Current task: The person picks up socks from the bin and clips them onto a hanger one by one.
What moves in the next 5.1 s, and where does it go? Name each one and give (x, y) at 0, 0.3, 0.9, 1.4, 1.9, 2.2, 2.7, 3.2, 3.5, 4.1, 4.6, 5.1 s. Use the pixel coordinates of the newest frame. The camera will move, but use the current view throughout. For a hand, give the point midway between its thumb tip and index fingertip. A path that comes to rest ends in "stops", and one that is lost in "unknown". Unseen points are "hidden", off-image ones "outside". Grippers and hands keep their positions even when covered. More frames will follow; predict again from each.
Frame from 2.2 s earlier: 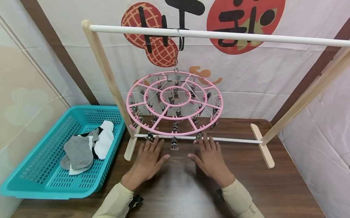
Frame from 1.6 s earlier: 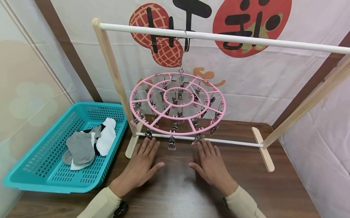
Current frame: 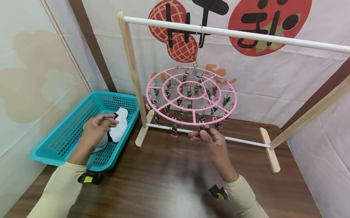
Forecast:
gray ankle sock: (101, 140) (101, 140) (101, 140) (101, 140) (98, 133) (100, 134) (103, 136) (103, 134) (103, 132) (105, 124) (109, 116) (112, 116)
left hand: (109, 117) (101, 117) (89, 108) (82, 107) (88, 114) unknown
right hand: (191, 130) (193, 130) (192, 130) (192, 132) (196, 131) (199, 130) (199, 130) (199, 130) (196, 129) (193, 130) stops

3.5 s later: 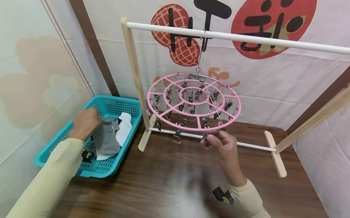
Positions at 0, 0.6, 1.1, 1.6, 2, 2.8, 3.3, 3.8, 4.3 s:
gray ankle sock: (106, 137) (107, 131) (112, 124) (114, 125) (121, 130) (153, 152) (166, 160) (176, 160) (184, 163)
left hand: (90, 122) (92, 116) (93, 109) (97, 108) (104, 114) (139, 135) (155, 143) (167, 143) (176, 147)
right hand: (200, 134) (197, 135) (195, 135) (195, 135) (195, 135) (193, 137) (191, 138) (191, 136) (191, 134)

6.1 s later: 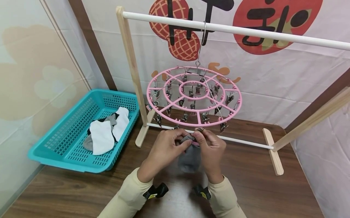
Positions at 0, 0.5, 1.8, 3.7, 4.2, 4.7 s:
gray ankle sock: (190, 156) (196, 148) hidden hidden hidden hidden
white ankle sock: (102, 137) (102, 137) (102, 137) (102, 137) (117, 134) (115, 133)
left hand: (184, 140) (166, 136) (111, 118) (98, 116) (98, 121) (92, 121)
right hand: (189, 130) (195, 126) (185, 127) (190, 125) (189, 129) (189, 129)

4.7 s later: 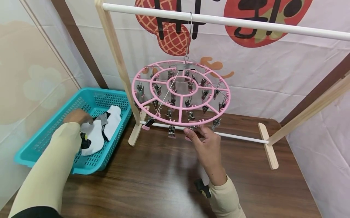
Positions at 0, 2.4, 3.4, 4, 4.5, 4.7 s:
white ankle sock: (93, 137) hidden (102, 103) (111, 111) (122, 119) (124, 123)

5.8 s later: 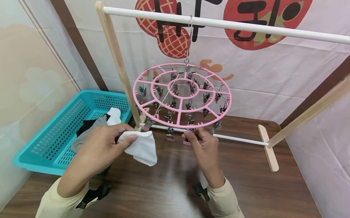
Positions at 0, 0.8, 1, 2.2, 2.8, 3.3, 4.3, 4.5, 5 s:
white ankle sock: (142, 147) (159, 154) (162, 156) (177, 157) (182, 154) stops
left hand: (131, 136) (149, 143) (153, 145) (168, 148) (173, 144) (177, 142) (180, 142) (179, 141) (179, 144)
right hand: (178, 132) (178, 132) (179, 132) (180, 129) (180, 131) (185, 130) (180, 133) (179, 133) (182, 132)

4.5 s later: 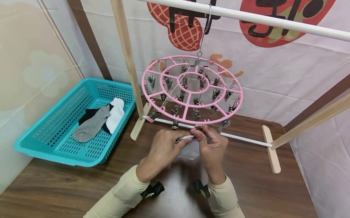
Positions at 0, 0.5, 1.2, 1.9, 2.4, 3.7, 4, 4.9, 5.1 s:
white ankle sock: (190, 148) (191, 149) (194, 149) (199, 145) (199, 146) (209, 142) stops
left hand: (186, 137) (186, 140) (181, 143) (179, 142) (175, 141) (142, 122) (130, 114) (114, 102) (112, 102)
right hand: (186, 129) (190, 127) (199, 122) (200, 121) (201, 121) (217, 119) (219, 123) (191, 127) (191, 128)

